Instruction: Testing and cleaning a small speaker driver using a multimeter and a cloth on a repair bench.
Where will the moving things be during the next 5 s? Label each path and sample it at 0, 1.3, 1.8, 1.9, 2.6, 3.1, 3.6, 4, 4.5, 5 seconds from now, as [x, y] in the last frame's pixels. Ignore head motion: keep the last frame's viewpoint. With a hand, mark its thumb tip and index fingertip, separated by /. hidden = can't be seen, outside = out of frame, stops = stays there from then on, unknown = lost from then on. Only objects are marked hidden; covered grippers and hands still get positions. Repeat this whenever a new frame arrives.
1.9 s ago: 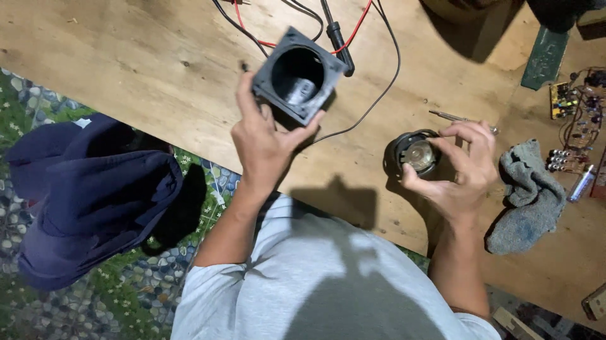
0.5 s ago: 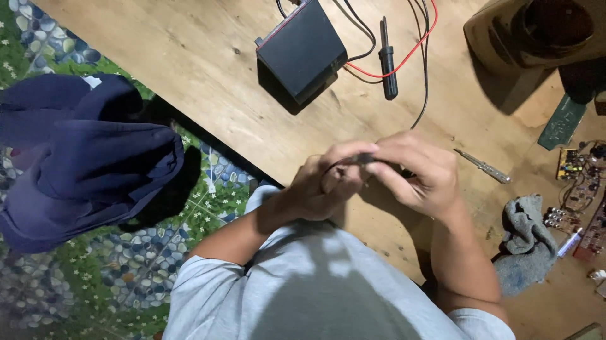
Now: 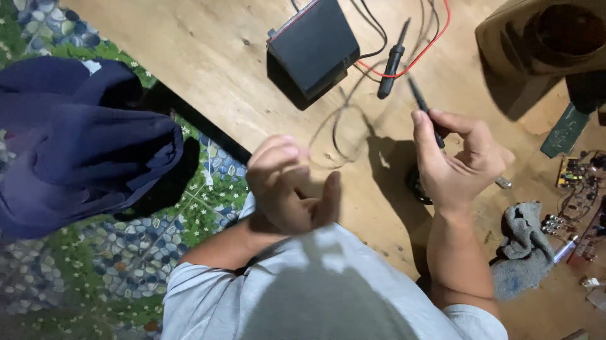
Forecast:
black multimeter probe: [426, 115] [341, 168] [342, 171] [340, 169] [379, 170] [409, 178] [409, 183] [418, 185] [425, 184] [431, 182]
red multimeter probe: hidden outside [380, 63] [395, 77] [499, 174] [502, 199] [496, 201] [501, 203] [484, 206] [472, 205]
left hand: [326, 172]/[302, 154] [349, 146]/[345, 174] [352, 148]/[352, 173] [348, 148]/[348, 174] [386, 156]/[379, 172] [418, 166]/[408, 177] [417, 169]/[404, 181] [436, 176]/[414, 186] [442, 176]/[420, 185] [453, 174]/[426, 187]
right hand: [420, 113]/[437, 110] outside/[338, 5] unknown

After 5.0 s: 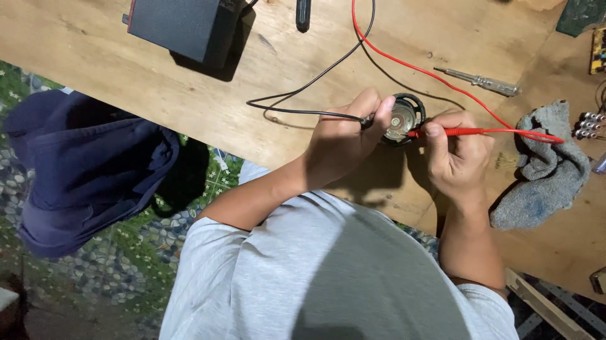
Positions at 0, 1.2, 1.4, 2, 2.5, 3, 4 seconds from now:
black multimeter probe: [371, 121] [376, 120] [376, 120] [380, 119] [386, 111] [379, 110] [379, 117]
red multimeter probe: [445, 132] [445, 132] [445, 131] [455, 128] [455, 129] [450, 130] [448, 119]
left hand: [392, 104]/[370, 127] [396, 106]/[375, 124] [396, 105]/[375, 122] [399, 103]/[382, 123] [407, 98]/[392, 112] [402, 100]/[388, 111] [402, 105]/[385, 120]
right hand: [434, 126]/[428, 135] [434, 121]/[427, 133] [433, 119]/[428, 130] [437, 123]/[429, 130] [437, 123]/[430, 130] [431, 125]/[426, 128] [421, 123]/[434, 104]

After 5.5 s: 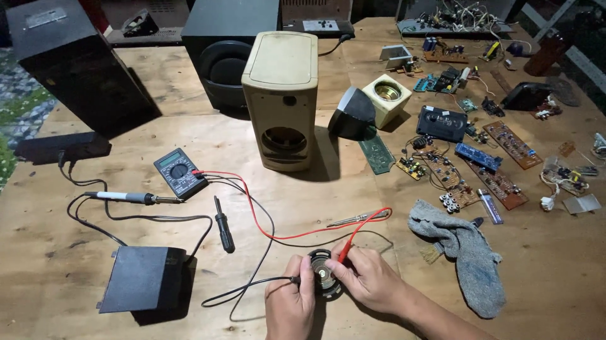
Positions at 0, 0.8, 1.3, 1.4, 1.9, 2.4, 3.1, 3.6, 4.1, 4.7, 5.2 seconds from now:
left hand: [306, 262]/[307, 280] [304, 263]/[306, 285] [297, 265]/[302, 285] [299, 264]/[301, 287] [297, 265]/[299, 287] [298, 267]/[302, 287] [304, 269]/[309, 288] [299, 268]/[301, 292] [303, 270]/[309, 291] stops

